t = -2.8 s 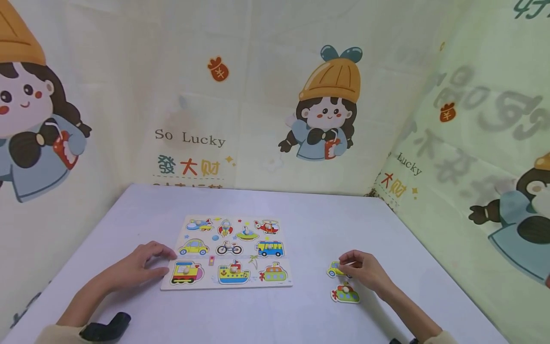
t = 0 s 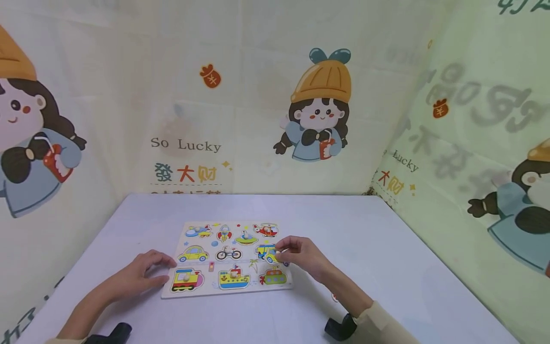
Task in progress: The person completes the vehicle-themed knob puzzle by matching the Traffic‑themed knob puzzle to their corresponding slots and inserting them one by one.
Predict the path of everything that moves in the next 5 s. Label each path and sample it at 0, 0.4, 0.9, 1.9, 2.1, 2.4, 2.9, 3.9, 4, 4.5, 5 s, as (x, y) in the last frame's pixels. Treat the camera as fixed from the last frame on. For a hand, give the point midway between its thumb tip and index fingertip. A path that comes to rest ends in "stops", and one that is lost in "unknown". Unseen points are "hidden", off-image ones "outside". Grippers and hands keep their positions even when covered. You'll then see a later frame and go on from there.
yellow car puzzle piece: (276, 257) (261, 256) (248, 255) (226, 251) (222, 251) (217, 251) (207, 251) (193, 253) stops
right hand: (275, 256) (259, 257) (246, 255) (223, 251) (219, 250) (213, 252) (204, 251) (190, 252) stops

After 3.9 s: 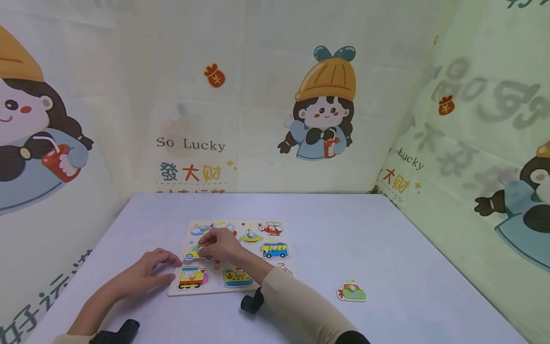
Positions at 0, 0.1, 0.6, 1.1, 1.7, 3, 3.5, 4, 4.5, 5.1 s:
right hand: (196, 252) (196, 251) (194, 251) (193, 250) (195, 250) (214, 257) (222, 262) (232, 269) (256, 265) (282, 263)

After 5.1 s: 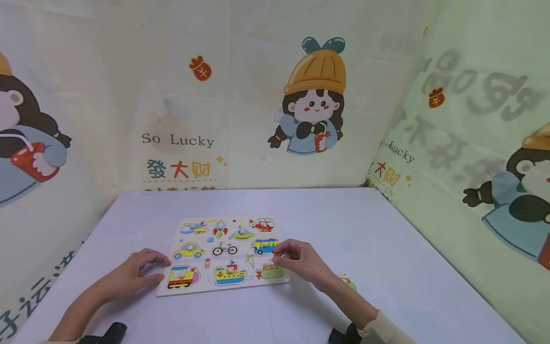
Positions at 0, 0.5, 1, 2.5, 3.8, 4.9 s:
green submarine puzzle piece: (345, 284) (345, 284) (345, 284) (338, 282) (293, 263) (271, 272)
right hand: (273, 260) (298, 262) (322, 269) (338, 280) (291, 261) (266, 271)

